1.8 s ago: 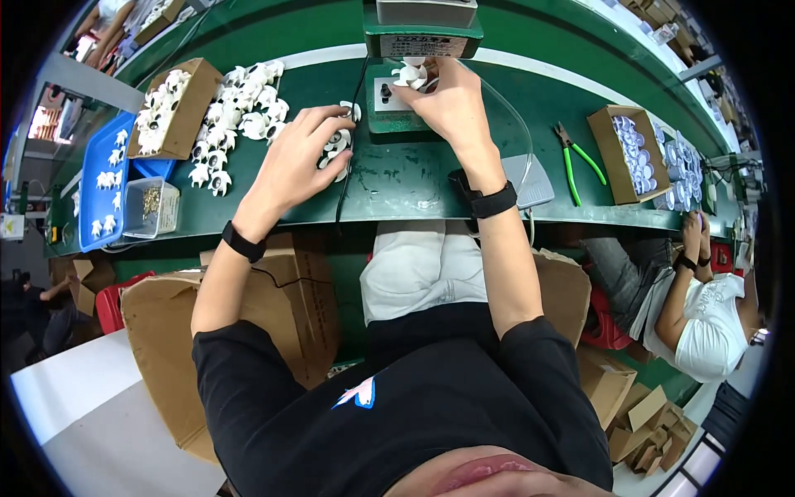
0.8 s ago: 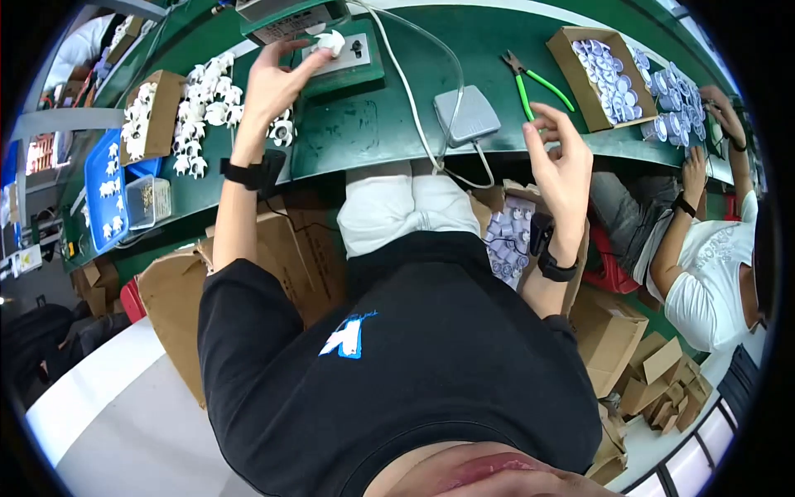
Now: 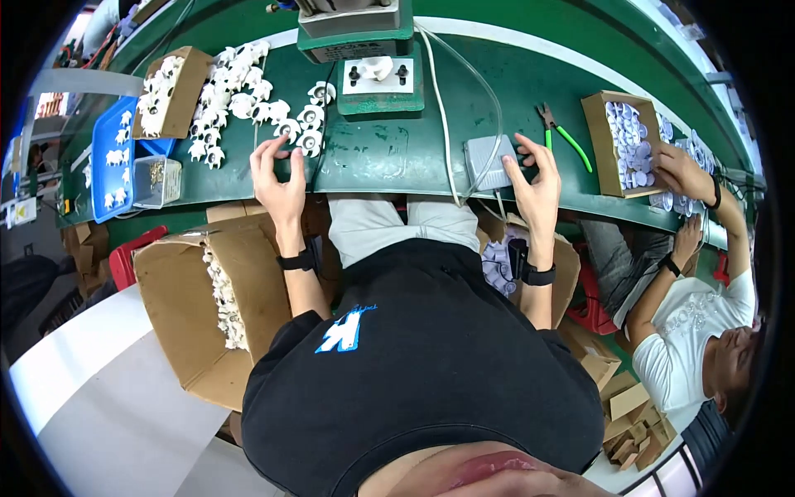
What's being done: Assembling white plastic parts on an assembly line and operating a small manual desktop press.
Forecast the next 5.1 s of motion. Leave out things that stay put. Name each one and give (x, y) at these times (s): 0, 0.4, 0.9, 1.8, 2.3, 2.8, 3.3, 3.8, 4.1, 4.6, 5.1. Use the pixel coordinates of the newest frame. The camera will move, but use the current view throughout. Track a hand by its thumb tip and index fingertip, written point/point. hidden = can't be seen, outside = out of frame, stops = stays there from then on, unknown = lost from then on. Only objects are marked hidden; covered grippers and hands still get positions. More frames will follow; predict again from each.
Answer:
white plastic impeller part: (375, 68) (375, 68) (416, 59) (489, 48) stops
white plastic impeller part: (311, 143) (311, 146) (283, 158) (315, 100) (368, 78) (376, 76) (375, 71) (513, 90) (576, 89) stops
white plastic impeller part: (288, 130) (288, 130) (288, 130) (288, 130) (288, 130) (285, 131) (303, 154) (314, 122) (373, 72) stops
white plastic impeller part: (312, 117) (312, 117) (312, 117) (312, 117) (312, 117) (312, 117) (312, 117) (312, 117) (312, 117) (312, 117) (291, 133)
left hand: (296, 155)/(285, 139) (320, 159)/(307, 142) (299, 157)/(277, 142) (313, 101)/(309, 77) (389, 78)/(362, 70) (294, 138)/(271, 125) (291, 151)/(283, 143) (323, 133)/(300, 111) (387, 79)/(363, 65) (321, 107)/(302, 89) (301, 139)/(290, 123)
right hand: (507, 158)/(515, 138) (516, 121)/(512, 88) (404, 64)/(409, 41) (523, 161)/(527, 150) (517, 154)/(521, 147) (515, 138)/(517, 117) (377, 90)/(374, 63) (511, 111)/(518, 86) (518, 139)/(522, 118) (524, 124)/(522, 114) (371, 87)/(376, 68)

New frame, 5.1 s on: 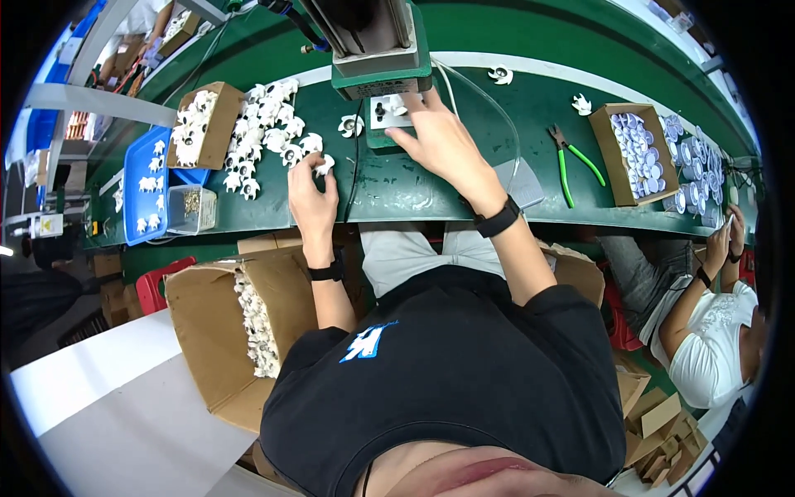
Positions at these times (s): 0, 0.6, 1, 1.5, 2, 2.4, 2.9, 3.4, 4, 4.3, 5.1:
white plastic impeller part: (395, 106) (539, 120) (535, 137) stops
white plastic impeller part: (323, 164) (366, 132) (393, 102) (396, 103) (395, 105) (500, 139) stops
white plastic impeller part: (350, 125) (351, 127) (352, 127) (352, 128) (321, 175) (305, 170) (396, 103) (398, 103) (398, 103) (405, 105) (495, 116)
white plastic impeller part: (311, 144) (311, 144) (311, 144) (311, 144) (311, 144) (311, 144) (311, 144) (311, 144) (311, 154) (311, 152) (399, 101)
left hand: (333, 170)/(321, 155) (379, 138)/(355, 116) (412, 113)/(384, 94) (351, 136)/(351, 111) (319, 174)/(310, 164) (318, 175)/(304, 157) (407, 111)/(384, 97) (385, 120)/(357, 101) (314, 165)/(307, 143) (324, 160)/(308, 136) (416, 103)/(389, 88)
right hand: (397, 119)/(401, 100) (532, 128)/(539, 102) (548, 140)/(547, 116) (538, 135)/(537, 115) (400, 118)/(400, 89) (530, 141)/(539, 116) (534, 172)/(541, 165) (525, 122)/(521, 107) (426, 127)/(426, 98) (397, 111)/(401, 84) (519, 116)/(519, 108)

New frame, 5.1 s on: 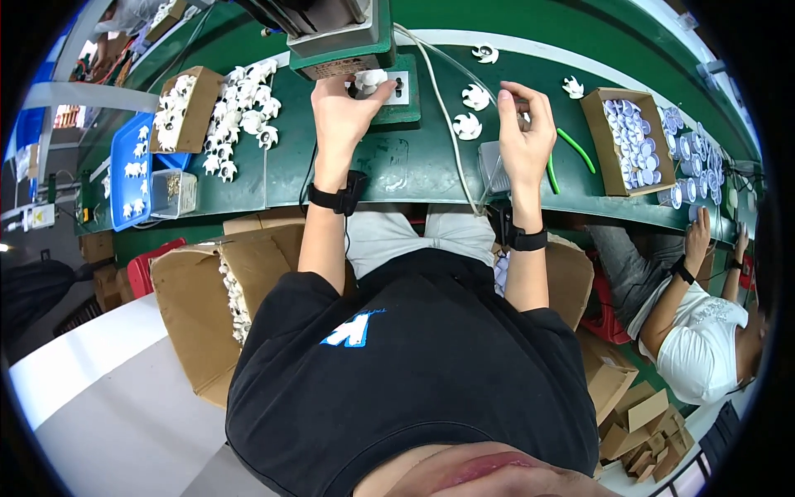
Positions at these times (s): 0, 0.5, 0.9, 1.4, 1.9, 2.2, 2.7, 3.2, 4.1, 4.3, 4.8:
white plastic impeller part: (370, 81) (372, 83) (372, 83) (380, 76) (433, 69) stops
white plastic impeller part: (267, 137) (271, 142) (274, 147) (273, 156) (279, 141) (365, 79) (451, 90) stops
left hand: (390, 82)/(363, 67) (321, 107)/(293, 91) (287, 146)/(272, 131) (283, 159)/(268, 153) (300, 144)/(278, 127) (386, 86)/(357, 70) (371, 95)/(336, 75) (289, 145)/(287, 144) (299, 141)/(296, 140) (302, 144)/(298, 142) (286, 144)/(285, 142)
right hand: (499, 94)/(500, 86) (513, 101)/(512, 94) (424, 105)/(426, 86) (375, 84)/(378, 61) (472, 106)/(477, 82) (482, 116)/(487, 97) (503, 95)/(502, 88) (425, 111)/(429, 99) (501, 115)/(503, 101) (544, 142)/(542, 137) (525, 140)/(517, 133)

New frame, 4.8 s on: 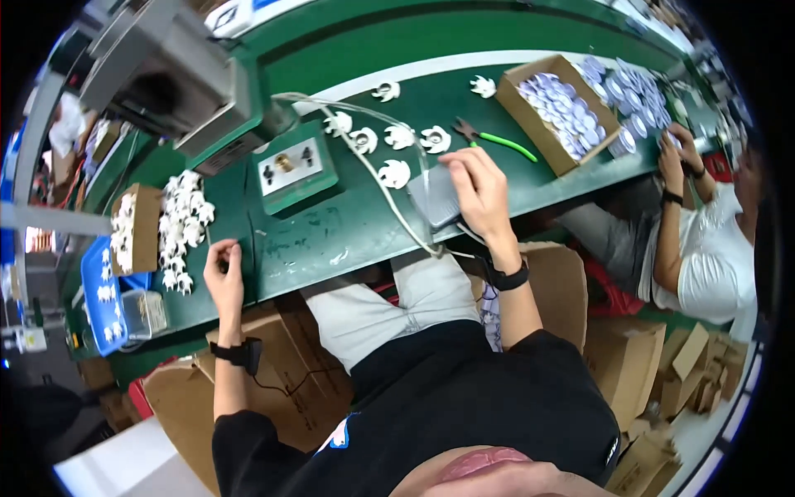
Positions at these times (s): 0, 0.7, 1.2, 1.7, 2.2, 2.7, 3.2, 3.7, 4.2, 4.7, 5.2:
left hand: (234, 244)/(233, 243) (243, 262)/(239, 250) (358, 380)/(364, 372) (365, 341)/(364, 306) (361, 333)/(354, 303) (375, 346)/(371, 304) (357, 334)/(370, 305) (356, 327)/(356, 308) (358, 331)/(357, 314) (352, 331)/(358, 324) (335, 313)/(334, 303)
right hand: (457, 163)/(447, 160) (478, 168)/(469, 166) (263, 332)/(269, 339) (265, 339)/(272, 346) (269, 335)/(271, 342) (294, 315)/(292, 322) (296, 307)/(293, 313) (312, 297)/(304, 302) (313, 305)/(313, 309) (299, 303)/(303, 299) (296, 327)/(299, 328)

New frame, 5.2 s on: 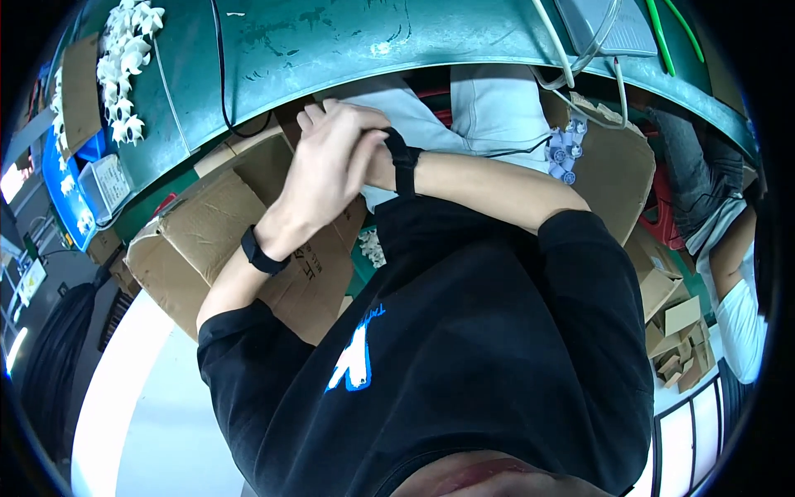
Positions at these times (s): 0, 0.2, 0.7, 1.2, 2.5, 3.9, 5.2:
left hand: (364, 129)/(365, 115) (393, 143)/(399, 128) (406, 150)/(403, 119) (410, 157)/(418, 125) (405, 175)/(417, 163) (496, 206)/(472, 140) (191, 33)/(200, 8)
right hand: (301, 145)/(306, 145) (309, 130)/(317, 130) (309, 157)/(321, 156) (319, 113)/(318, 103) (307, 129)/(309, 128) (323, 27)/(310, 5) (388, 157)/(389, 121)

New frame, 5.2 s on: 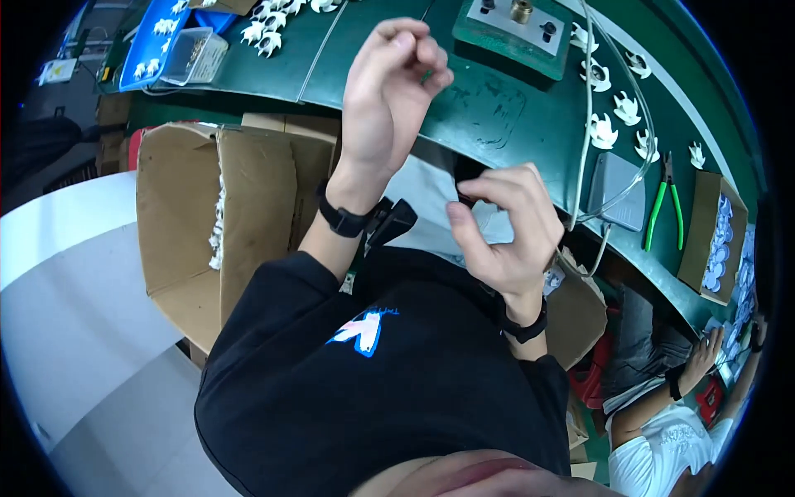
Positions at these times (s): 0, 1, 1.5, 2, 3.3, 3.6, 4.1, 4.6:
left hand: (417, 48)/(432, 40) (529, 240)/(534, 234) (530, 273)/(533, 268) (525, 296)/(528, 291) (503, 325)/(503, 320) (499, 327)/(498, 322) (520, 257)/(518, 251) (576, 159)/(574, 151)
right hand: (448, 208)/(469, 188) (428, 200)/(434, 179) (455, 175)/(458, 186) (468, 155)/(457, 179) (425, 229)/(422, 206) (426, 237)/(427, 207) (434, 240)/(431, 227) (424, 234)/(413, 212)

